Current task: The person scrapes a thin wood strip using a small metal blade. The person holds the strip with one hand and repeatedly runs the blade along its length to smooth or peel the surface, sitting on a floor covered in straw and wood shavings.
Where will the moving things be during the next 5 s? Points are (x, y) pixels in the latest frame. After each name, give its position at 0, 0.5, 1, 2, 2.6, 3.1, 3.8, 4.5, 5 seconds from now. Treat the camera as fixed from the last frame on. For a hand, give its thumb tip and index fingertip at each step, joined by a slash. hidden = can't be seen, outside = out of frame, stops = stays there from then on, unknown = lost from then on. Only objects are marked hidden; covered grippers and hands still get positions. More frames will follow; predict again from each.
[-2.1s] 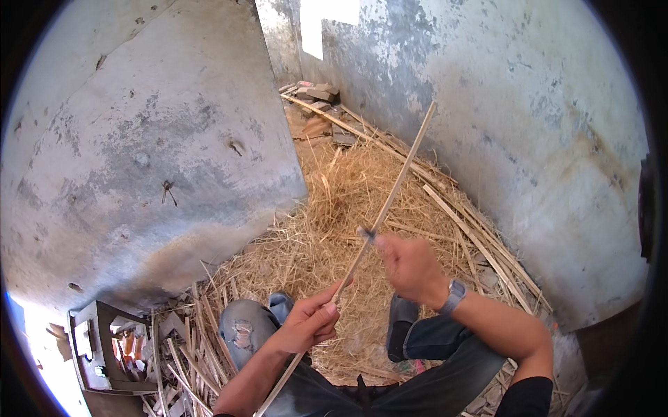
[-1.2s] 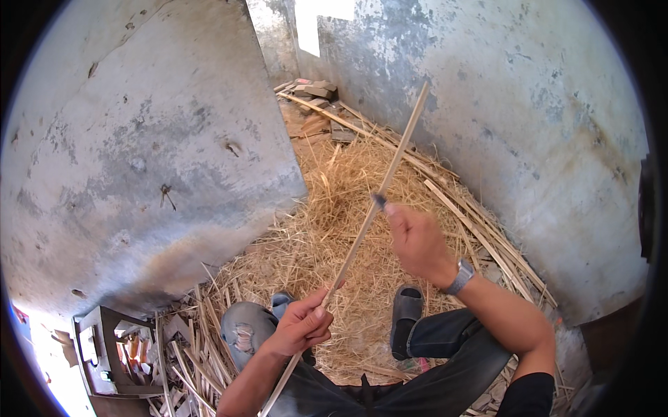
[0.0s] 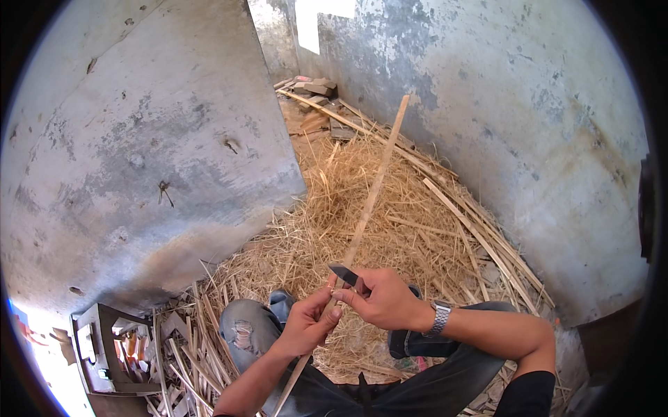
small metal blade: (345, 275) (361, 250) (339, 272) (348, 239) (336, 264) (339, 261) (335, 272) (332, 276) (353, 255)
left hand: (339, 310)/(340, 276) (321, 298)/(335, 272) (331, 304)/(340, 276) (327, 299)/(341, 272) (314, 293)/(339, 275) (316, 288)/(341, 273) (309, 282)/(340, 270) (317, 290)/(341, 275) (323, 290)/(333, 263)
right hand: (339, 293)/(340, 286) (343, 286)/(362, 271) (352, 274)/(364, 280) (352, 255)/(362, 263) (347, 271)/(351, 277) (348, 269)/(354, 276) (346, 277)/(356, 283) (348, 272)/(359, 282) (348, 269)/(353, 279)

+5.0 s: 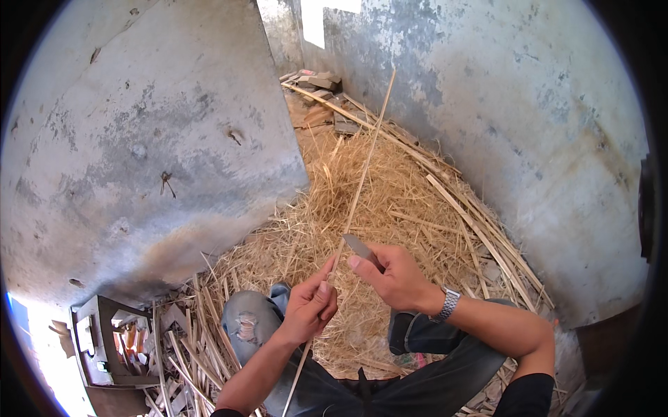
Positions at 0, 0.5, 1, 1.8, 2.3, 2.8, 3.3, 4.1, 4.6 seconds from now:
thin wood strip: (343, 242) (346, 248) (355, 246) (350, 248) (352, 251) (347, 253) (350, 255) (349, 245) (340, 247)
small metal blade: (358, 247) (341, 277) (372, 204) (336, 280) (347, 275) (371, 206) (370, 209) (339, 264) (336, 279)
left hand: (326, 283)/(337, 255) (346, 291)/(335, 256) (339, 299)/(340, 264) (335, 296)/(340, 263) (350, 294)/(338, 257) (322, 285)/(344, 262) (323, 285)/(348, 265) (320, 277)/(344, 260) (339, 287)/(333, 259)
right hand: (352, 261)/(357, 272) (348, 288)/(353, 286) (379, 216)/(390, 228) (349, 282)/(357, 295) (347, 288)/(356, 285) (380, 216)/(387, 231) (375, 222)/(381, 234) (344, 280)/(351, 291) (341, 288)/(355, 288)

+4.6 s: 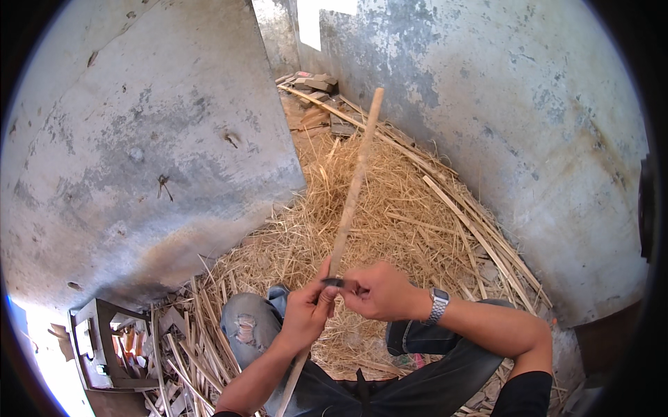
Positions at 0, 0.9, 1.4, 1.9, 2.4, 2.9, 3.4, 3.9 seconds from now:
thin wood strip: (338, 250) (344, 248) (341, 246) (342, 245) (340, 244) (355, 234) (348, 251) (342, 246)
small metal blade: (334, 281) (354, 226) (335, 266) (338, 250) (359, 234) (352, 248) (354, 230) (328, 278)
left hand: (337, 290)/(331, 261) (332, 293)/(335, 264) (314, 283)/(339, 265) (315, 285)/(338, 266) (302, 274)/(339, 264) (320, 282)/(345, 266) (324, 288)/(344, 268) (312, 281)/(340, 265)
right hand: (339, 290)/(353, 290) (363, 237)/(374, 243) (345, 274)/(357, 276) (351, 256)/(362, 260) (352, 255)/(360, 260) (340, 273)/(362, 269) (365, 237)/(377, 250) (339, 283)/(345, 283)

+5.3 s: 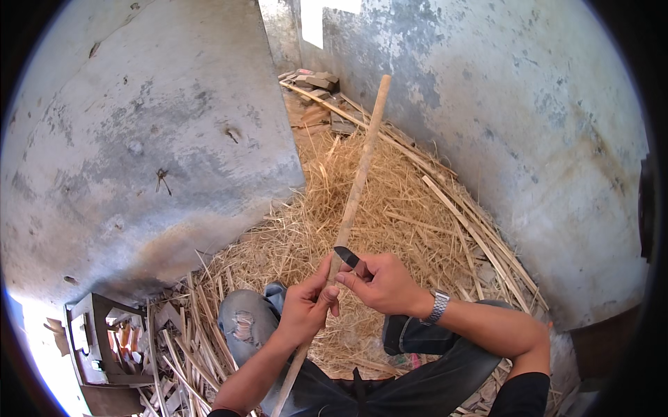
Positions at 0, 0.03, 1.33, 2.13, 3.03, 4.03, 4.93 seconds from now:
thin wood strip: (342, 242) (343, 242) (348, 242) (343, 254) (341, 268) (359, 283) (346, 282)
small metal blade: (348, 256) (348, 256) (342, 253) (374, 221) (346, 259) (449, 182) (374, 236)
left hand: (339, 286)/(333, 255) (340, 286)/(333, 255) (322, 285)/(335, 262) (334, 292)/(342, 267) (322, 310)/(331, 286) (324, 326)/(338, 320) (338, 302)/(351, 294)
right hand: (341, 279)/(344, 275) (341, 280)/(344, 276) (337, 276)/(349, 277) (378, 239)/(386, 246) (355, 273)/(369, 273) (456, 176)/(451, 195) (373, 256)/(386, 258)

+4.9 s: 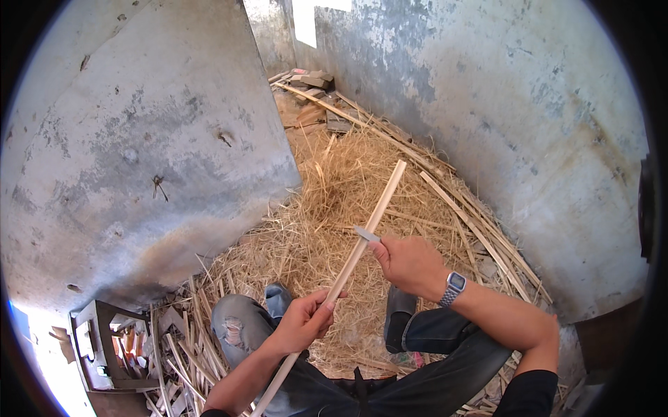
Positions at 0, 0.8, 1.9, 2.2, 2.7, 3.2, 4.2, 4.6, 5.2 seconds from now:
thin wood strip: (340, 283) (327, 273) (339, 276) (339, 278) (344, 280) (344, 275) (337, 269) (335, 266) (331, 283)
small metal blade: (367, 236) (460, 167) (399, 165) (376, 204) (389, 196) (374, 214) (328, 286) (343, 251) (362, 232)
left hand: (333, 303)/(346, 294) (317, 301)/(332, 287) (318, 316)/(328, 292) (319, 320)/(330, 294) (326, 316)/(336, 292) (327, 312)/(337, 286) (328, 299)/(337, 277) (322, 300)/(337, 278) (321, 296)/(339, 276)
right hand: (366, 256)/(380, 257) (469, 173)/(467, 192) (410, 176)/(417, 194) (393, 208)/(405, 221) (396, 212)/(405, 224) (395, 215)/(403, 228) (351, 283)/(364, 287) (356, 265)/(369, 266) (366, 245)/(377, 249)

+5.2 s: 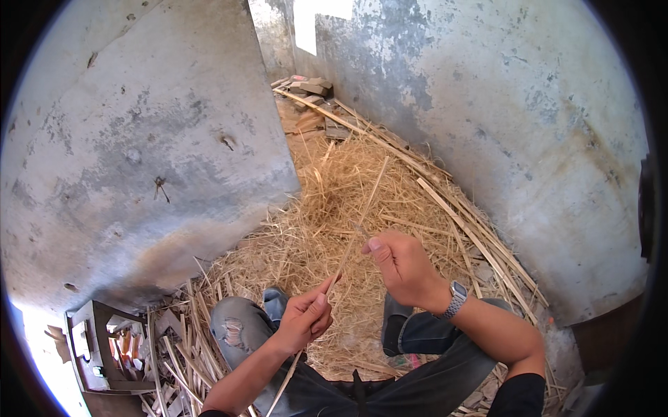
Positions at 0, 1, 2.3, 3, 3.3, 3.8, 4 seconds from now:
thin wood strip: (333, 284) (329, 293) (323, 289) (325, 291) (318, 300) (327, 292) (327, 293)
small metal blade: (363, 234) (373, 210) (367, 238) (385, 201) (387, 195) (346, 267) (391, 205)
left hand: (323, 296)/(340, 277) (312, 316)/(328, 291) (304, 305)/(325, 286) (312, 302)/(332, 285) (307, 305)/(330, 292) stops
right hand: (368, 245)/(378, 250) (371, 235)/(385, 244) (376, 247)/(391, 255) (385, 220)/(400, 231) (393, 209)/(405, 221) (358, 268)/(377, 270) (391, 220)/(404, 231)

